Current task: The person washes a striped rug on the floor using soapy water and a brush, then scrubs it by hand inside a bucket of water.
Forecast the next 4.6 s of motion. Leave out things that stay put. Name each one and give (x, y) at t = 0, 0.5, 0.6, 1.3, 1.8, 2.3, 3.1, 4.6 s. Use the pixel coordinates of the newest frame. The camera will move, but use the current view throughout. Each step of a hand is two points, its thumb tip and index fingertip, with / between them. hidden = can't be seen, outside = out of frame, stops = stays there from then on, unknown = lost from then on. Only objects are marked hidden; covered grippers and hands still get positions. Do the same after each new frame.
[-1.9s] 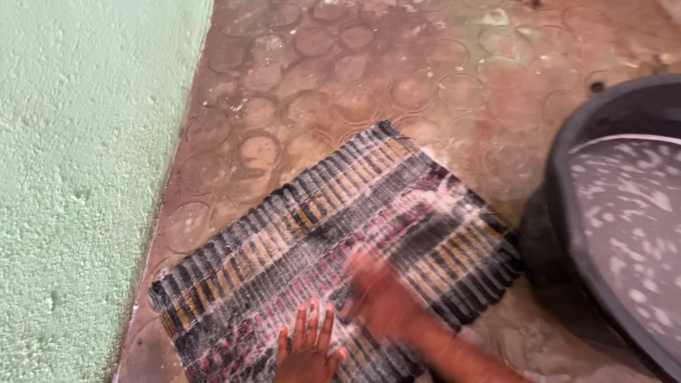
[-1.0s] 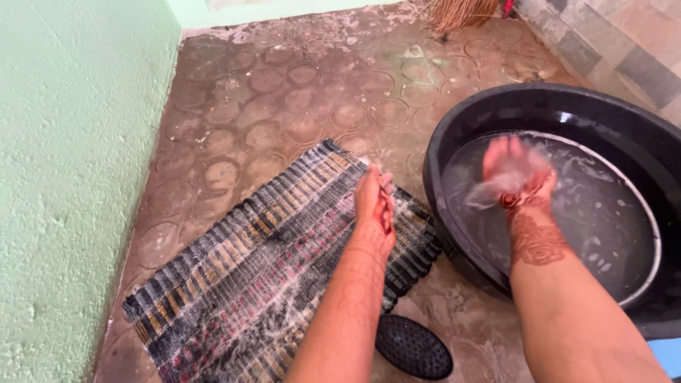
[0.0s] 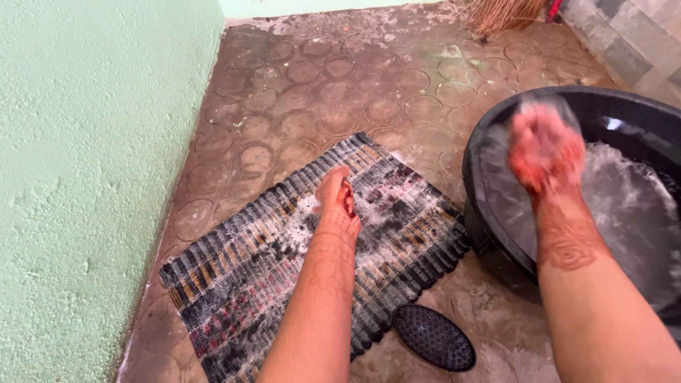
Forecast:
striped woven rug: (306, 266) (306, 266) (306, 266) (337, 239) (345, 231) (320, 283) (327, 268) (326, 268)
black oval scrub brush with pink bristles: (434, 337) (434, 337) (444, 344) (468, 305) stops
left hand: (347, 168)/(345, 171) (301, 242)/(291, 236) (264, 284)/(220, 276) (301, 221)/(302, 231) (306, 269)/(300, 281) (341, 347)/(344, 298) (346, 306)/(335, 260) (355, 285)/(342, 265)
right hand: (515, 89)/(501, 91) (404, 327)/(404, 308) (423, 337)/(422, 321) (315, 274)/(317, 234) (304, 316)/(320, 265) (371, 306)/(356, 287) (362, 328)/(362, 282) (377, 283)/(363, 261)

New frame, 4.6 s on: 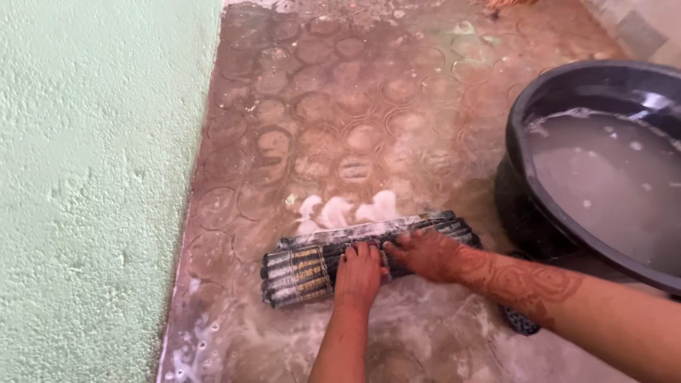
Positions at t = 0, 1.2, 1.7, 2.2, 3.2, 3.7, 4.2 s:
striped woven rug: (372, 255) (377, 270) (378, 272) (379, 264) (380, 273) (387, 257) (387, 261)
left hand: (387, 269)/(371, 250) (365, 275)/(355, 275) (363, 266)/(354, 273) (380, 279)/(371, 272) (371, 260)/(364, 277) (322, 294)/(308, 277) (320, 283)/(310, 280)
right hand: (410, 267)/(393, 246) (385, 275)/(394, 265) (381, 265)/(396, 268) (381, 283)/(382, 263) (377, 266)/(385, 272) (347, 286)/(350, 268) (326, 277)/(334, 271)

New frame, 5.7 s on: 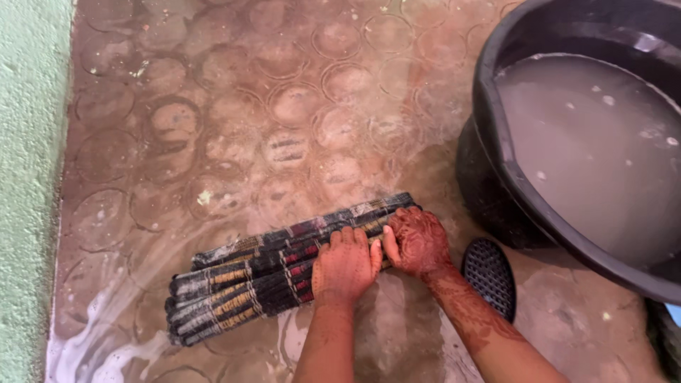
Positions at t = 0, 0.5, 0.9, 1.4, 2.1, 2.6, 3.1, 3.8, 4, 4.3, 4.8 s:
striped woven rug: (303, 271) (300, 269) (299, 269) (304, 263) (303, 253) (300, 255) (295, 255) (296, 260) (297, 259) (293, 248) (304, 239)
left hand: (378, 243)/(357, 242) (370, 230)/(356, 243) (368, 224)/(358, 239) (369, 218)/(359, 232) (346, 261)/(345, 220) (347, 253)/(341, 222) (344, 250)/(337, 218) (345, 252)/(333, 220) (346, 252)/(333, 220) (330, 247)/(330, 202) (260, 289)/(257, 237)
right hand: (386, 232)/(394, 232) (379, 224)/(391, 228) (382, 215)/(384, 206) (367, 273)/(373, 217) (367, 267)/(365, 214) (370, 251)/(359, 206) (364, 248)/(352, 203) (355, 251)/(346, 211) (358, 250)/(348, 213) (350, 246)/(343, 210) (299, 277)/(284, 222)

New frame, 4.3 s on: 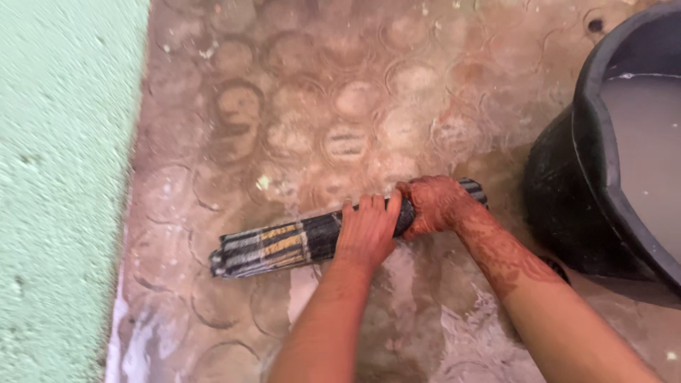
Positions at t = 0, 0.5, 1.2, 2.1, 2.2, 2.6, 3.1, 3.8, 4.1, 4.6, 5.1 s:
striped woven rug: (349, 229) (365, 221) (356, 212) (369, 205) (367, 206) (366, 205) (363, 211) (413, 165) (525, 148) outside outside
left hand: (386, 232)/(393, 187) (316, 264)/(318, 213) (289, 274)/(289, 188) (281, 232)/(281, 191) (284, 236)/(281, 190) (283, 233)/(277, 195) (298, 261)/(292, 190) (312, 165)/(333, 111) (411, 66)/outside unknown
right hand: (409, 234)/(403, 197) (353, 258)/(348, 201) (321, 257)/(328, 185) (303, 245)/(296, 188) (301, 243)/(296, 187) (299, 242)/(296, 189) (318, 265)/(305, 187) (357, 183)/(366, 102) (449, 142)/outside unknown

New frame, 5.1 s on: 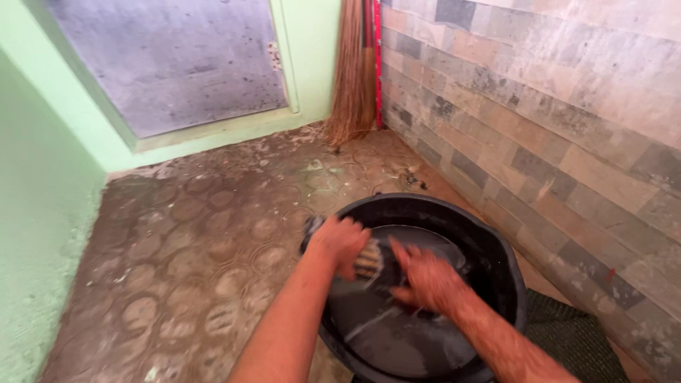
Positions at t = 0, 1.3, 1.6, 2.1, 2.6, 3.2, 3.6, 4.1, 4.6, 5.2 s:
striped woven rug: (392, 271) (394, 312) (401, 293) (421, 273) (410, 297) (433, 243) (418, 279) (420, 240) (418, 229) (406, 248)
left hand: (345, 283)/(361, 238) (379, 311)/(383, 297) (389, 305)/(388, 288) (409, 293)/(413, 264) (389, 302)/(392, 290) (418, 287)/(417, 240) (380, 300)/(397, 277) (413, 236)/(405, 243) (399, 195)/(431, 214) (395, 240)/(424, 238)
right hand: (396, 295)/(394, 237) (411, 328)/(405, 321) (417, 288)/(415, 280) (430, 276)/(431, 262) (434, 319)/(427, 311) (453, 233)/(460, 225) (438, 312)/(446, 297) (431, 244)/(442, 261) (428, 195)/(425, 216) (408, 199)/(418, 225)

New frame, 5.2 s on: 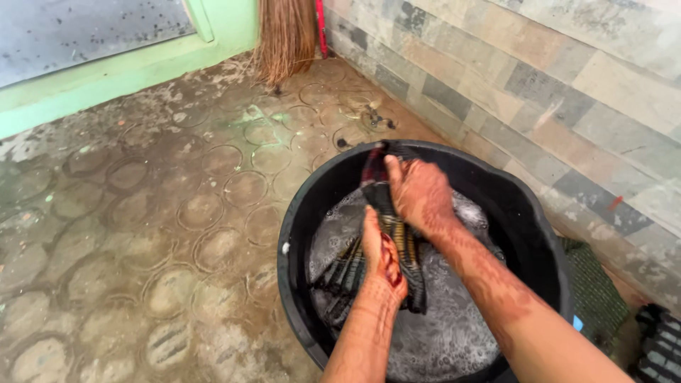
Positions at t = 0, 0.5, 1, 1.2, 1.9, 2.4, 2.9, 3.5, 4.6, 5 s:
striped woven rug: (385, 218) (383, 224) (375, 224) (385, 224) (384, 223) (389, 229) (381, 231) (405, 230) (378, 218) (391, 222)
left hand: (368, 208)/(402, 199) (356, 202)/(384, 198) (355, 208)/(385, 199) (352, 212)/(386, 201) (356, 212)/(388, 205) (349, 209)/(377, 201) (351, 206)/(375, 201) (422, 252)/(386, 245) (377, 202)/(379, 190) (389, 209)/(395, 216)
right hand: (386, 158)/(399, 188) (374, 224)/(390, 252) (376, 199)/(392, 226) (374, 208)/(387, 234) (375, 183)/(387, 208) (372, 219)/(386, 249) (369, 229)/(385, 255) (426, 258)/(434, 255) (384, 207)/(381, 225) (398, 196)/(395, 221)

